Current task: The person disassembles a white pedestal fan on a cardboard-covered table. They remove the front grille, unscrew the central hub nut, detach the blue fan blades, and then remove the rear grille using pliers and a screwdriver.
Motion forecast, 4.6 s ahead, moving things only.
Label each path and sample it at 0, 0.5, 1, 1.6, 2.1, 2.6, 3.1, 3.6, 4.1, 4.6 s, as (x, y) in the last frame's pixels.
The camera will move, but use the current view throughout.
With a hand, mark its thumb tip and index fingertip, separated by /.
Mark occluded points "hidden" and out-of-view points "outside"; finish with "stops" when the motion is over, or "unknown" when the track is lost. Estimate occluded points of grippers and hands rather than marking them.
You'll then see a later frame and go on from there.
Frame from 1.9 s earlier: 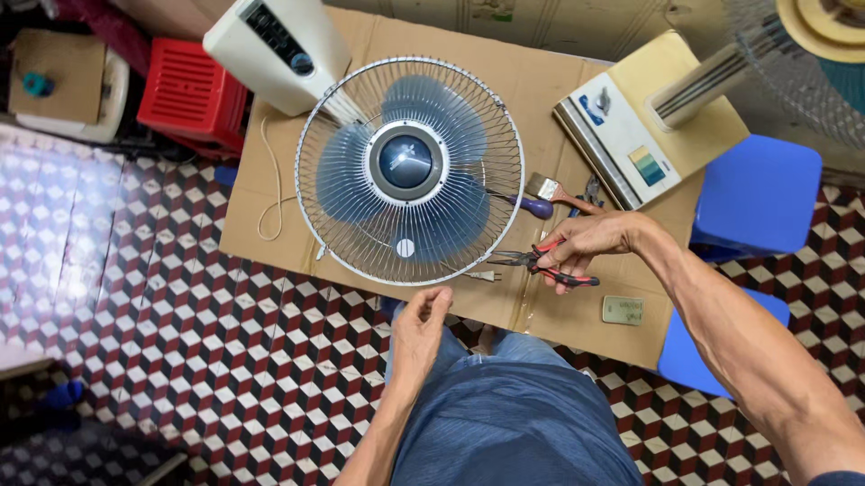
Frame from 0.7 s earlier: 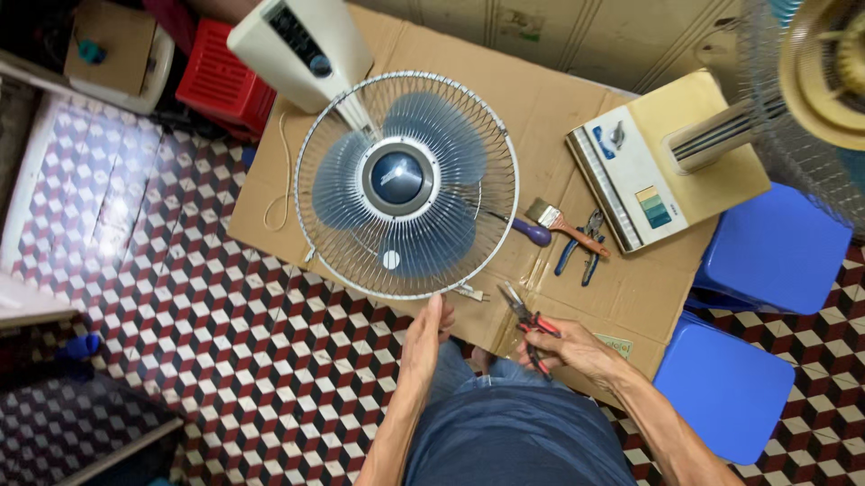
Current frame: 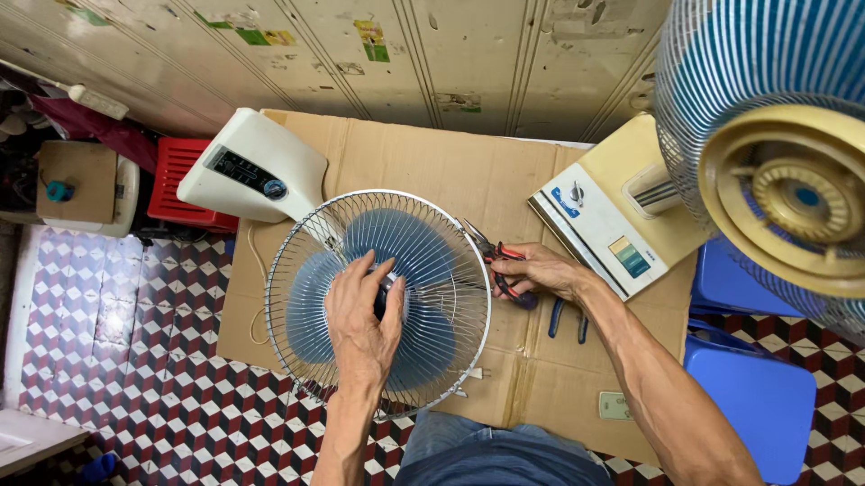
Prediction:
red-handled needle-nose pliers: (495, 254) (492, 265) (484, 267) (489, 263) (515, 253) (524, 227) (534, 212) (529, 204) (531, 205) (537, 220)
left hand: (400, 285)/(387, 262) (396, 282)/(380, 258) (398, 281)/(379, 259) (399, 284)/(379, 261) (399, 286)/(382, 261) (402, 286)/(387, 262) (351, 308)/(321, 290) (281, 342)/(271, 335) (282, 346)/(271, 331) (281, 399)/(292, 377)
right hand: (494, 264)/(488, 271) (489, 252)/(485, 269) (489, 250)/(481, 270) (493, 258)/(486, 277) (515, 247)/(511, 266) (478, 219)/(481, 239) (508, 222)/(496, 229) (479, 249)/(489, 235) (479, 249)/(494, 241) (497, 319)/(496, 309)

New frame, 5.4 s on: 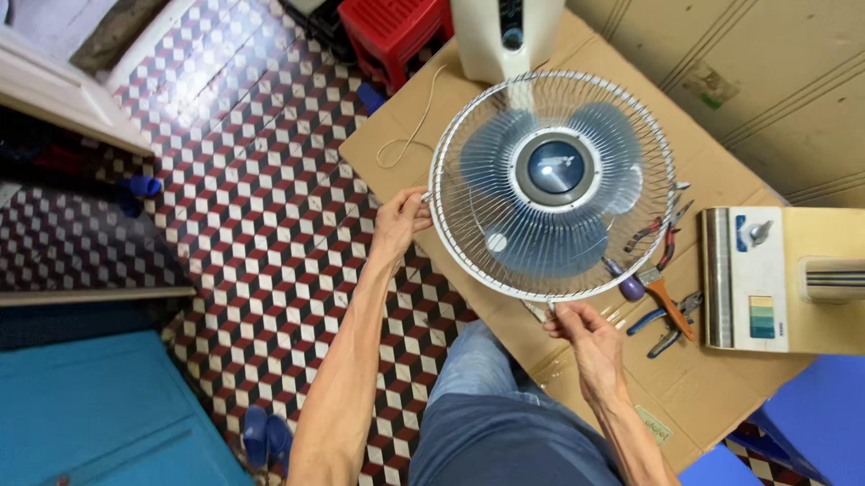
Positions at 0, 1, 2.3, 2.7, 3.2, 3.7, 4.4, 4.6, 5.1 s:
front wire fan grille: (553, 177) (571, 178) outside outside outside outside stops
blue three-blade fan rotor: (547, 180) (547, 180) (547, 180) (547, 180) (547, 180) (547, 180) (547, 180) (576, 181) (576, 187)
left hand: (418, 196)/(429, 193) (440, 189)/(450, 192) (676, 483)/(691, 445) (578, 405)/(577, 390) (599, 440)/(593, 421) (616, 383)/(615, 364) (546, 203)/(550, 167) (558, 196)/(577, 145) (555, 187)/(580, 152)
right hand: (563, 309)/(556, 311) (577, 294)/(565, 293) outside outside outside (645, 450)/(659, 441) (590, 236)/(605, 222) (576, 181)/(606, 164) (566, 164)/(592, 174)

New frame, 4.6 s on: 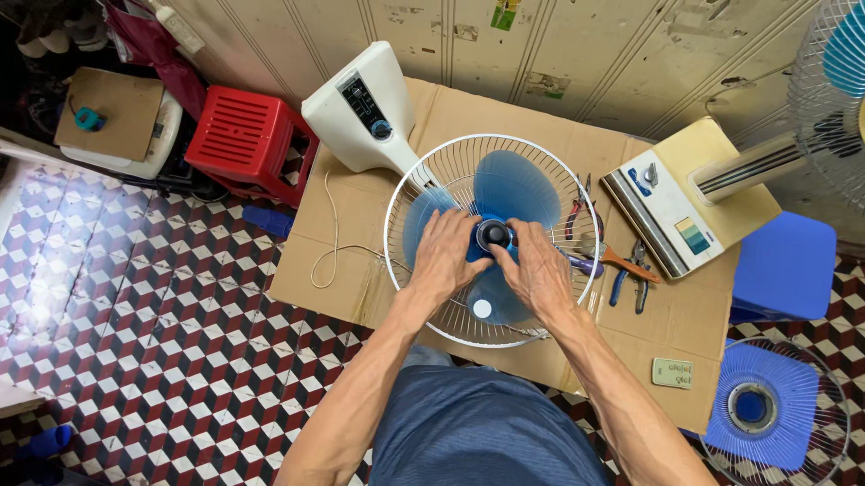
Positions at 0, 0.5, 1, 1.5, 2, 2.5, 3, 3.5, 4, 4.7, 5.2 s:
left hand: (486, 263)/(478, 216) (478, 253)/(481, 216) (482, 258)/(481, 225) (484, 257)/(483, 222) (484, 258)/(482, 222) (484, 257)/(483, 221) (484, 256)/(484, 220) (488, 259)/(485, 221) (487, 258)/(486, 220) (487, 256)/(487, 218) (496, 260)/(495, 216)
right hand: (496, 250)/(510, 224) (477, 233)/(501, 230) (477, 244)/(494, 236) (479, 240)/(497, 231) (482, 246)/(493, 235) (482, 244)/(498, 237) (479, 240)/(500, 235) (492, 246)/(494, 229) (488, 244)/(499, 235) (488, 244)/(499, 234) (516, 252)/(501, 225)

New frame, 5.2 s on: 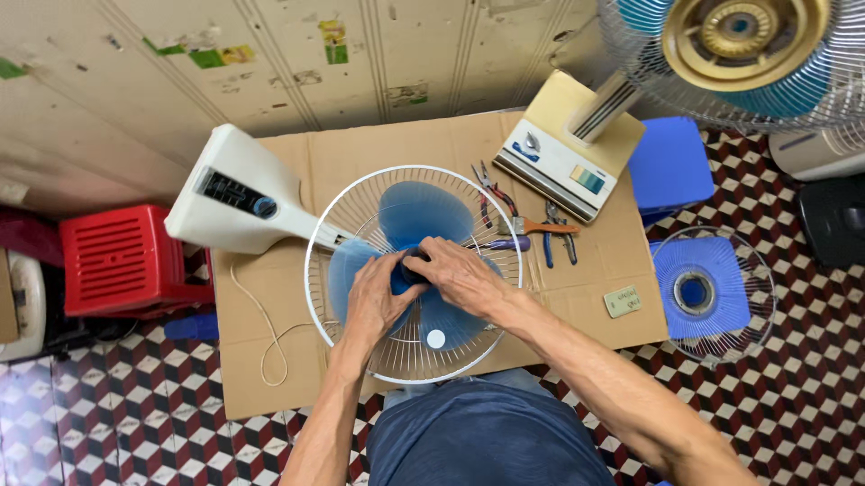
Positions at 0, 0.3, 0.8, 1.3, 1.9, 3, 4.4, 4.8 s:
black plastic hub cap nut: (414, 265) (503, 261) (647, 333) (706, 322) (680, 303) stops
small green card with writing: (622, 301) (622, 301) (622, 301) (619, 309) (604, 273) (580, 260) stops
blue-handled cutting pliers: (557, 231) (557, 231) (557, 231) (557, 231) (557, 231) (557, 231) (531, 238) (539, 250)
left hand: (422, 290)/(404, 250) (429, 285)/(401, 250) (536, 299)/(529, 269) (616, 339)/(631, 325) (603, 291)/(609, 252) (492, 363)/(493, 373) (428, 338)/(413, 323) (416, 278)/(375, 236)
right hand: (435, 278)/(410, 259) (508, 277)/(517, 253) (659, 339)/(672, 331) (717, 322)/(730, 320) (707, 314)/(720, 309) (548, 285)/(540, 271) (518, 267)/(531, 256) (529, 279)/(536, 274)

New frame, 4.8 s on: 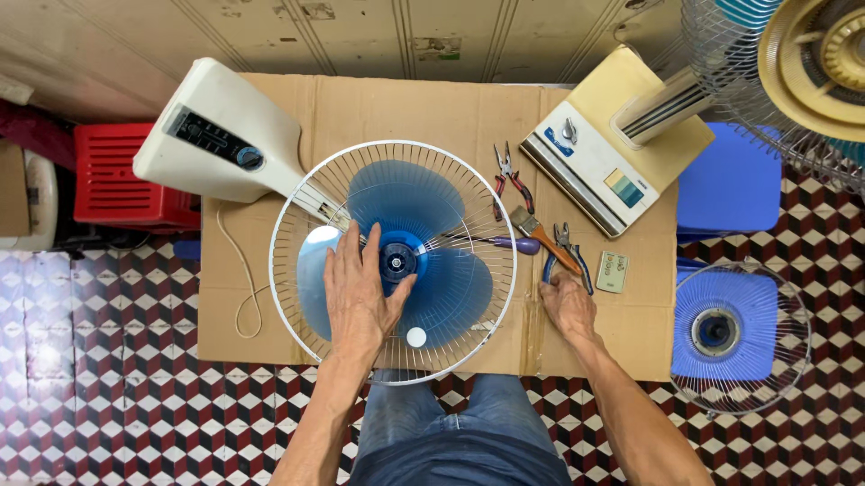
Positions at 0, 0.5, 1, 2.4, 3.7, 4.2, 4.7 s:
red-handled needle-nose pliers: (508, 177) (514, 176) (578, 199) (417, 311) (407, 309) (426, 316) (453, 271)
blue three-blade fan rotor: (397, 261) (406, 264) (400, 267) (407, 261) (411, 267) stops
left hand: (410, 279)/(372, 226) (417, 283)/(388, 212) (412, 294)/(384, 241) (401, 299)/(383, 251) stops
right hand: (546, 285)/(555, 280) (504, 190)/(525, 181) (568, 201)/(564, 185) (413, 308)/(399, 316) (408, 306)/(403, 333) (425, 309)/(425, 336) (447, 282)/(480, 295)

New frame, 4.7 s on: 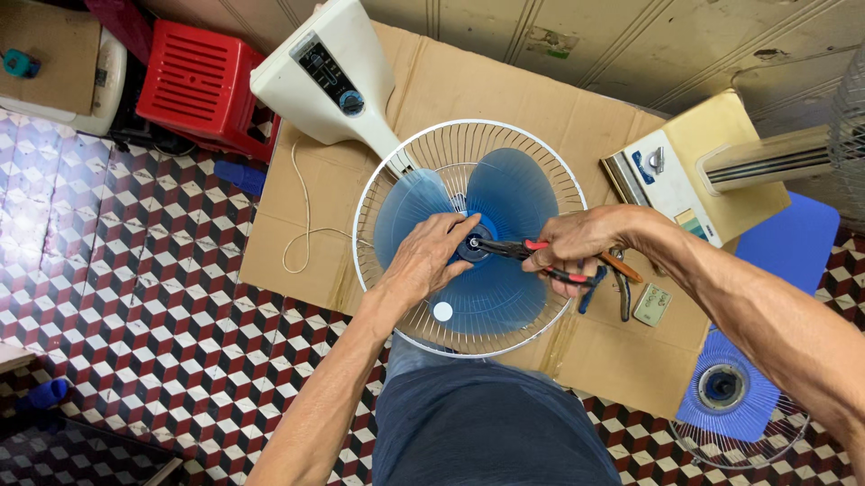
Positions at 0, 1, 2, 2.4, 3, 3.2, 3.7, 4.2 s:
red-handled needle-nose pliers: (534, 254) (541, 331) stops
right hand: (525, 263)/(553, 283) (547, 263)/(556, 254) (481, 247)/(476, 234) (474, 246)/(480, 237) (479, 248)/(483, 238) (479, 248)/(484, 238) (481, 245)/(475, 233) (483, 249)/(475, 233)

